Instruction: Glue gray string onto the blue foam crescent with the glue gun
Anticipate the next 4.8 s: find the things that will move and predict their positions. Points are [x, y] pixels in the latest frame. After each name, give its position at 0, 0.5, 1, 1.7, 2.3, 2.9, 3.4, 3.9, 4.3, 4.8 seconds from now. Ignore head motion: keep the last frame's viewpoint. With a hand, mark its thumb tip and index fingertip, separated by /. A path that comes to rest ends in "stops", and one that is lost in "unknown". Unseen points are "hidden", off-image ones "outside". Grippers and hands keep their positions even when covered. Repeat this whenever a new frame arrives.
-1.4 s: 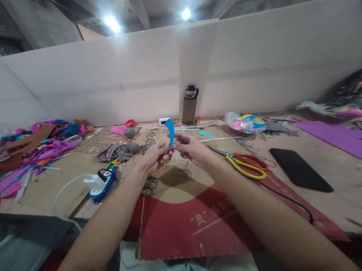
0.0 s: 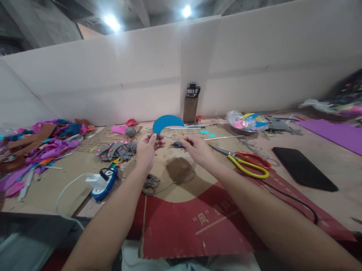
blue foam crescent: [167, 121] [167, 122] [159, 121] [166, 125] [167, 125] [165, 124] [164, 122] [170, 124] [175, 129] [179, 128]
blue glue gun: [180, 145] [185, 144] [207, 118] [181, 133] [180, 134] [181, 134] [182, 132] [184, 144] hidden hidden
left hand: [158, 133]/[158, 136] [159, 133]/[158, 135] [153, 135]/[153, 137] [160, 136]/[158, 139] [161, 136]/[159, 139] [158, 135]/[158, 138] [157, 134]/[157, 136] [160, 136]/[159, 137] [167, 139]/[166, 139] [168, 138]/[166, 140]
right hand: [182, 140]/[181, 145] [190, 150]/[191, 147] [201, 127]/[202, 124] [180, 142]/[180, 133] [180, 143]/[181, 138] [182, 142]/[182, 135] [183, 141]/[183, 133] [186, 143]/[188, 142] [169, 142]/[172, 141] [175, 136]/[175, 140]

